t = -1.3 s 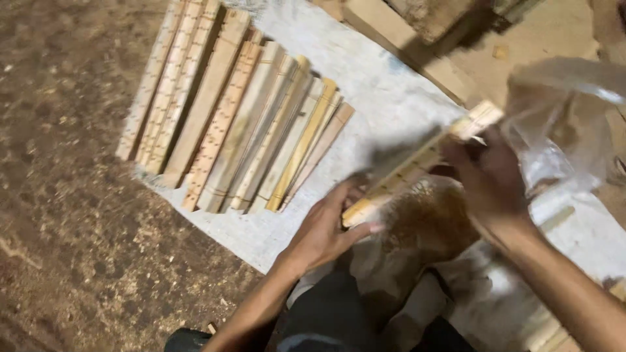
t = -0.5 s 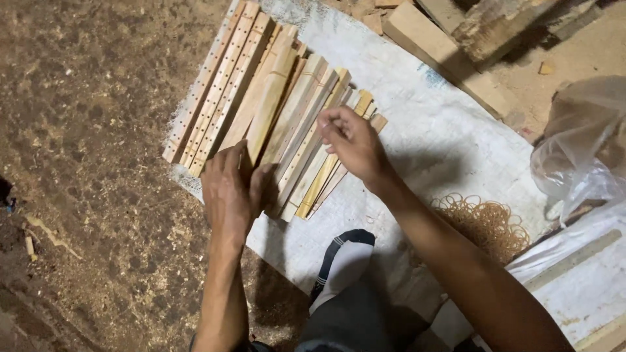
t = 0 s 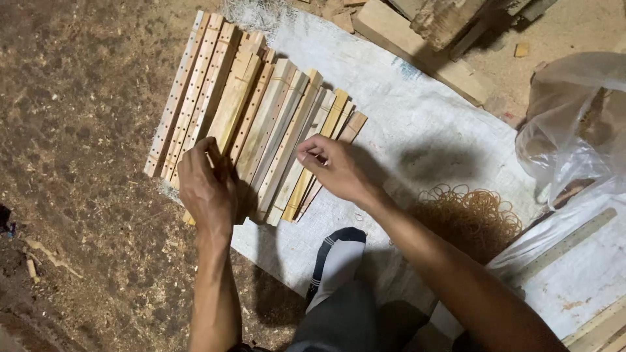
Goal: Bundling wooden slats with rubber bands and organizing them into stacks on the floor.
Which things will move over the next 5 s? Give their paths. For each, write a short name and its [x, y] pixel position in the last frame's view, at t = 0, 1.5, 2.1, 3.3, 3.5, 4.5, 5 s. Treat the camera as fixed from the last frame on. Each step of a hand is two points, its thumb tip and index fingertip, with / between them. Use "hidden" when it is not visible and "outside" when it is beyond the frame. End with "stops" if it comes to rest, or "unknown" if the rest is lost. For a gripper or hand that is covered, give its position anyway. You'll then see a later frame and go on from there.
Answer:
left hand: [226, 154]/[213, 141] outside outside outside/[560, 343] outside outside outside
right hand: [305, 159]/[303, 151] [574, 339]/[576, 329] outside outside outside outside outside

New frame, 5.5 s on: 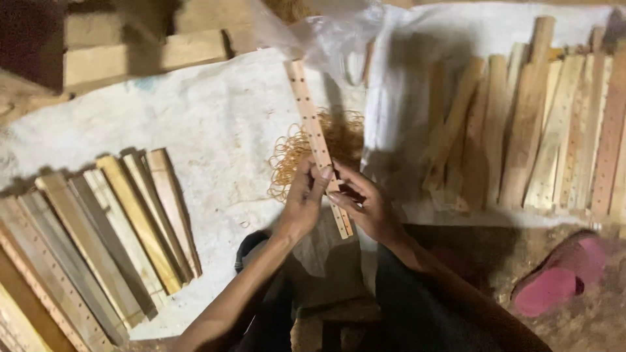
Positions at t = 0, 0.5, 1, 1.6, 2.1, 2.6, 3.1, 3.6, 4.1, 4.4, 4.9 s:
pinkish perforated slat bundle: [319, 149] [299, 163] [277, 188] [279, 196] [285, 196] [290, 200] [291, 199] [299, 214] [280, 182] [309, 192] [307, 184]
tan rubber band: hidden hidden hidden hidden hidden [314, 147] [315, 165] [326, 187] [305, 159] [332, 174] hidden
left hand: [327, 172]/[330, 160] [306, 192]/[307, 173] [268, 164]/[278, 165] [305, 174]/[297, 185] [308, 180]/[304, 182] [314, 189]/[306, 188] [307, 196]/[300, 180] [317, 216]/[316, 216] [299, 170]/[298, 166] [325, 189]/[317, 178] [326, 190]/[315, 179]
right hand: [331, 194]/[334, 158] [316, 210]/[320, 173] [298, 225]/[298, 192] [337, 153]/[337, 151] [330, 156]/[332, 153] [321, 150]/[325, 148] [314, 176]/[317, 174] [326, 183]/[319, 181] [350, 176]/[333, 151] [321, 182]/[324, 136] [321, 191]/[330, 149]

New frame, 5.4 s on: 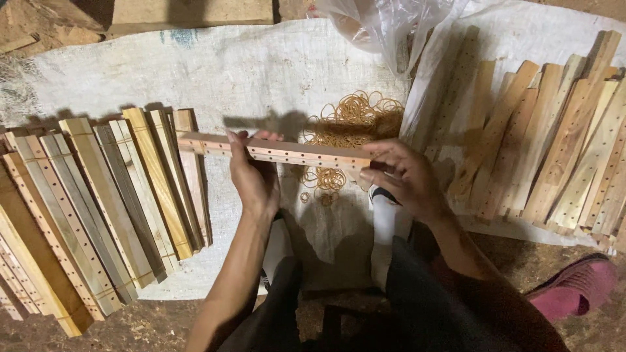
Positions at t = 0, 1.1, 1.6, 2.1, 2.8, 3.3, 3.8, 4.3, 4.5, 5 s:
pinkish perforated slat bundle: [276, 152] [305, 167] [310, 168] [307, 179] [308, 173] [304, 159] [330, 186] [351, 167] [356, 150] [246, 162]
tan rubber band: hidden hidden hidden [349, 143] [326, 168] [336, 154] hidden hidden hidden hidden
left hand: [228, 134]/[247, 133] [324, 165]/[319, 154] [333, 164]/[324, 166] [334, 180]/[330, 169] [331, 161]/[328, 155] [325, 147]/[320, 138] [352, 184]/[349, 161] [353, 182]/[340, 141] [331, 198]/[323, 164] [208, 265]/[209, 251]
right hand: [364, 175]/[368, 146] [356, 151]/[352, 141] [344, 161]/[344, 158] [358, 151]/[359, 147] [343, 191]/[351, 193] [387, 171]/[368, 132] [344, 187]/[352, 144] [347, 174]/[347, 160] [379, 134]/[374, 139] [235, 166]/[238, 139]

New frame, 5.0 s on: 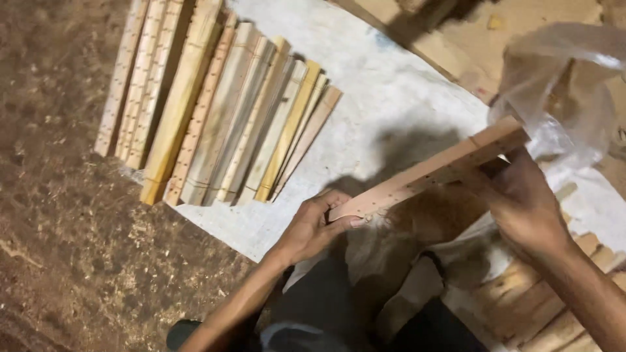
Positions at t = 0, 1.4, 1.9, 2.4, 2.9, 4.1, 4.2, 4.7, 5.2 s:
pinkish perforated slat bundle: [426, 171] [213, 110] stops
light orange perforated slat bundle: [543, 269] [543, 269] [543, 269] [543, 269] [543, 269] [506, 275] [506, 266] [500, 246] [495, 245]
left hand: [356, 224]/[354, 213] [245, 157]/[238, 146] [482, 216]/[497, 204] [522, 268]/[513, 253] [515, 292]/[505, 278] [604, 316]/[561, 296] [588, 304]/[555, 285] [568, 274]/[543, 269] [586, 268]/[564, 263]
right hand: [464, 174]/[470, 156] [273, 156]/[269, 137] [497, 237]/[493, 222] [521, 264]/[516, 251] [541, 288]/[547, 293] [560, 291]/[579, 292] [566, 294]/[587, 294] [514, 281]/[539, 283] [580, 291]/[585, 294]

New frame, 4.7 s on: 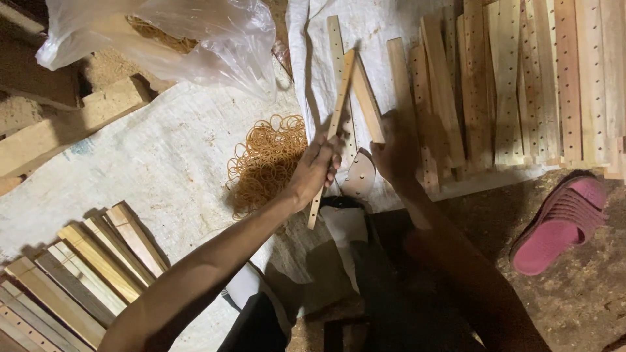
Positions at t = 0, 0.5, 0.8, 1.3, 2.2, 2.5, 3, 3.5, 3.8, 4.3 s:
light orange perforated slat bundle: [332, 137] [324, 145] [342, 148] [343, 148] [317, 171] [289, 200] [248, 207] [261, 210] [275, 210] [255, 211]
tan rubber band: hidden hidden hidden hidden hidden hidden hidden hidden [239, 172] [226, 204]
left hand: [333, 136]/[339, 137] [317, 130]/[327, 128] [348, 155]/[352, 148] [341, 163]/[345, 154] [304, 204]/[305, 189] [294, 216]/[290, 199] [242, 205]/[242, 201] [253, 213]/[251, 209] [267, 215]/[262, 209] [245, 215]/[244, 217]
right hand: [373, 142]/[385, 122] [368, 124]/[367, 127] [327, 146]/[346, 125] [342, 119]/[363, 82] [299, 161]/[300, 113] [257, 199]/[252, 156] [285, 178]/[283, 173] [246, 184]/[247, 180] [234, 184]/[239, 184] [231, 214]/[247, 216]

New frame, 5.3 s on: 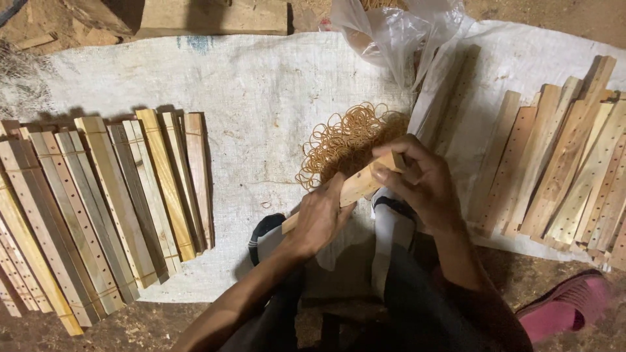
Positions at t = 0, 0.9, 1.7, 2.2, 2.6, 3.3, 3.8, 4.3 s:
light orange perforated slat bundle: [344, 193] [318, 168] [310, 178] [312, 183] [308, 200] [314, 193] [300, 181] [344, 178]
tan rubber band: hidden hidden hidden hidden [359, 153] [342, 177] [323, 181] [374, 176]
left hand: [349, 204]/[344, 188] [297, 169]/[326, 188] [334, 172]/[324, 166] [337, 172]/[326, 168] [340, 197]/[333, 189] [338, 190]/[331, 190] [323, 166]/[317, 154] [349, 184]/[342, 171]
right hand: [376, 179]/[375, 151] [370, 175]/[381, 151] [359, 161]/[359, 150] [345, 171]/[347, 168] [362, 156]/[360, 159] [349, 185]/[353, 190] [340, 216]/[348, 217] [370, 174]/[376, 137]

